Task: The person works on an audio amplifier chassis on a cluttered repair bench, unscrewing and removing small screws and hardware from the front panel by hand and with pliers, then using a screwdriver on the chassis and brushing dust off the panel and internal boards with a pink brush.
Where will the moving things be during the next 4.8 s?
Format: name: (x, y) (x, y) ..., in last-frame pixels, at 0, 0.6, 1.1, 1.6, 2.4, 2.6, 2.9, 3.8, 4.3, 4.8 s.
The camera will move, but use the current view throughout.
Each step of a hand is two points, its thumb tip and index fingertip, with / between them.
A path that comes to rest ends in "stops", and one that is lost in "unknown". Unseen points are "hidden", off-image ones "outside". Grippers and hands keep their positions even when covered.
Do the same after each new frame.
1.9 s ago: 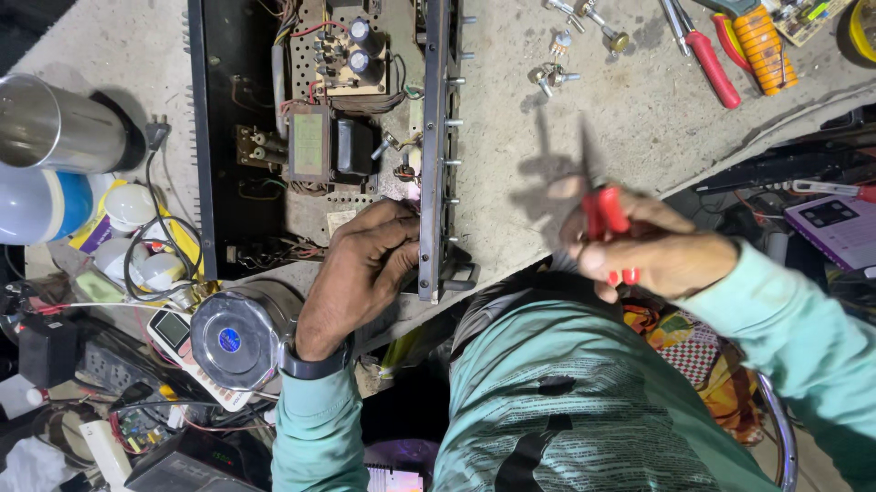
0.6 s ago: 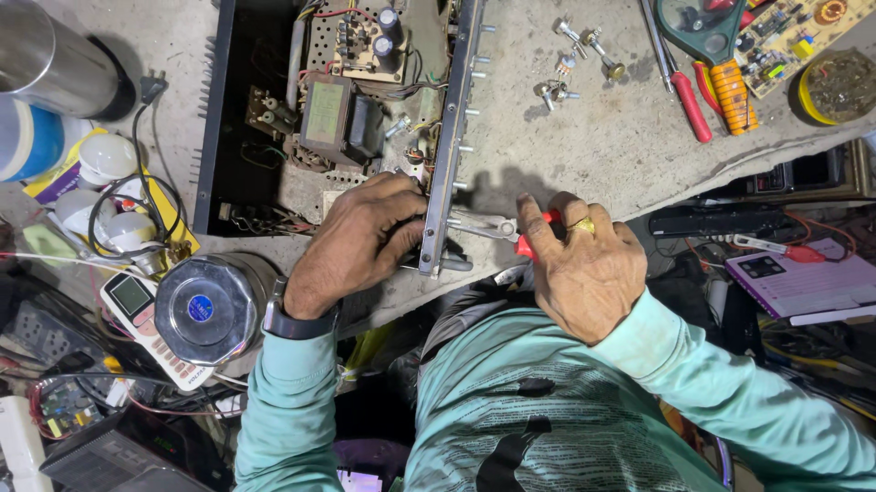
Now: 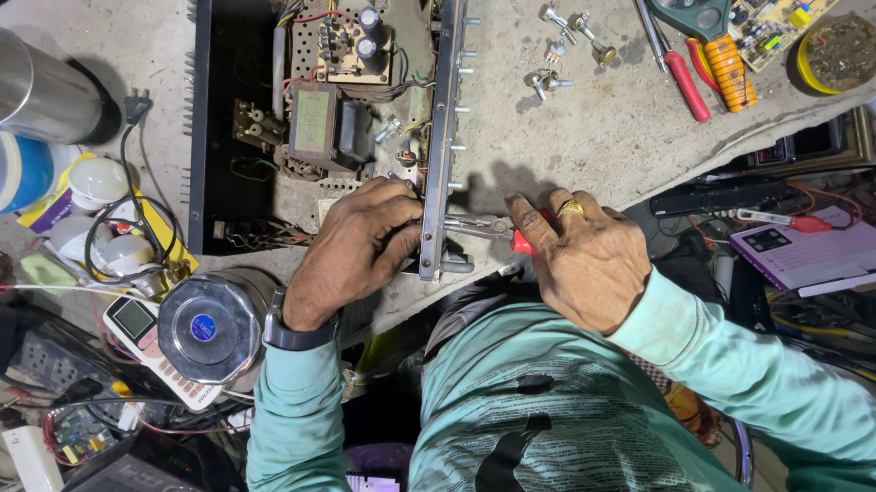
red-handled needle-nose pliers: (520, 232) (519, 237) (519, 235) (513, 235) (509, 243) (511, 252) (514, 245) (541, 235) (579, 189) (597, 135)
right hand: (545, 255)/(514, 197) (537, 262)/(512, 206) (552, 251)/(524, 189) (543, 246)/(523, 184) (536, 258)/(516, 212) (534, 272)/(524, 234) (514, 268)/(519, 245) (544, 263)/(550, 245) (582, 210)/(585, 182) (591, 169)/(620, 118)

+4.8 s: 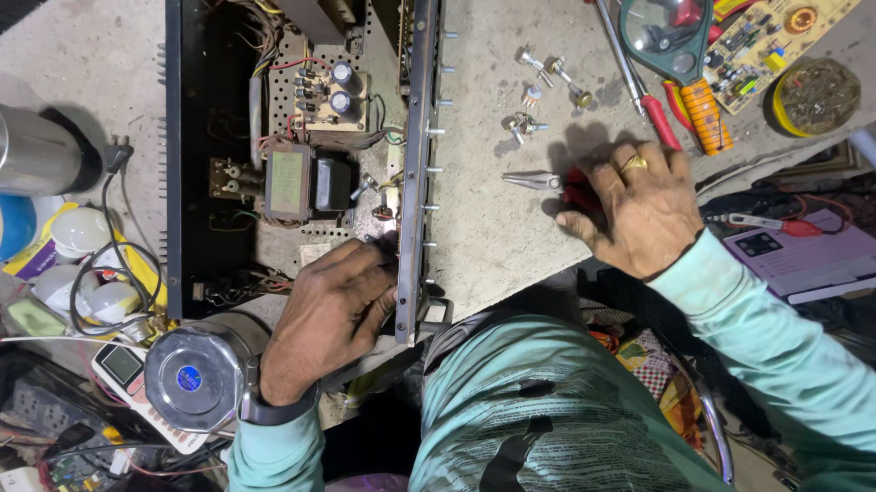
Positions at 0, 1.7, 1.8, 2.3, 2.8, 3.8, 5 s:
red-handled needle-nose pliers: (572, 186) (623, 115) stops
pink toothbrush: hidden outside outside outside (472, 179) (469, 190) (469, 156)
right hand: (566, 222)/(594, 172) outside outside outside (486, 146)/(485, 130) (489, 147)/(489, 124) (476, 145)/(479, 122)

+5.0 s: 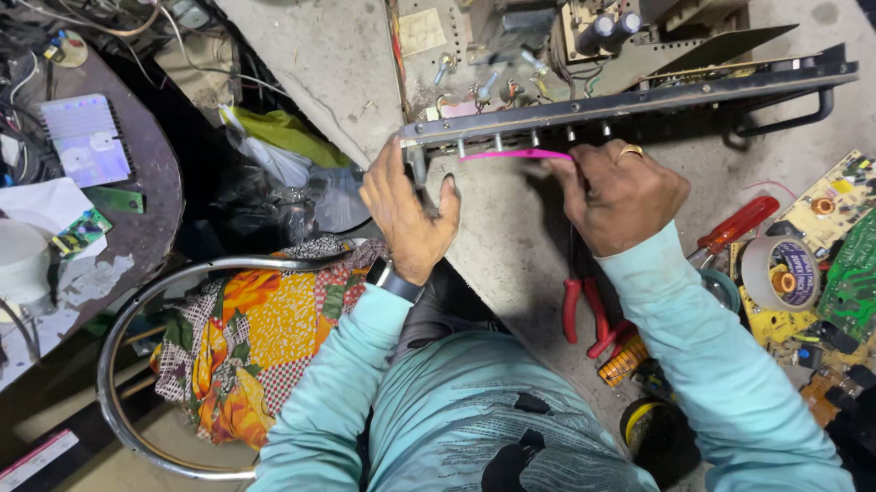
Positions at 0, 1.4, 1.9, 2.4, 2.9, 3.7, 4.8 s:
pink toothbrush: (524, 154) (564, 154) (602, 146) (637, 146) (592, 163) (588, 151) (631, 148)
right hand: (535, 159)/(557, 157) (594, 155)/(612, 153) (625, 148)/(643, 149) (643, 151)/(652, 153) (628, 174)/(646, 171) (608, 144)/(623, 140) (644, 147)/(658, 140)

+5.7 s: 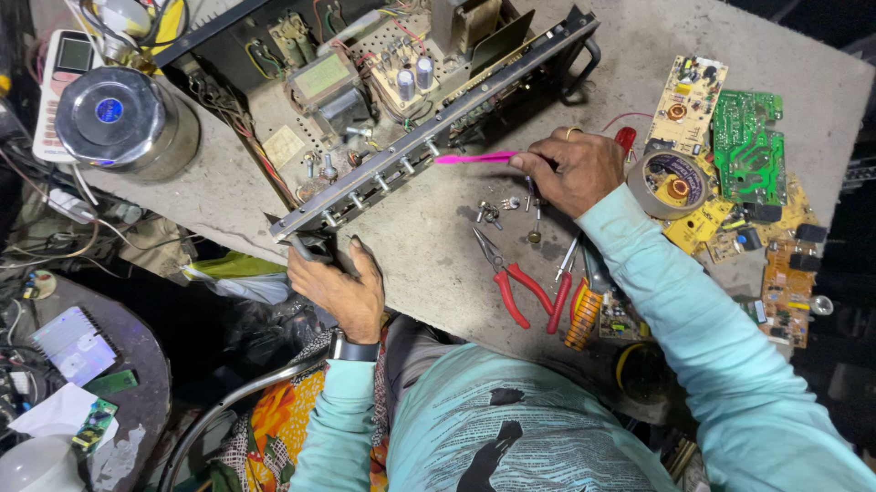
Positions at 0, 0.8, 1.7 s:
pink toothbrush: (490, 157) (469, 149) (654, 153)
right hand: (501, 158)/(514, 153) (477, 141)/(492, 126) (686, 179)/(692, 173)

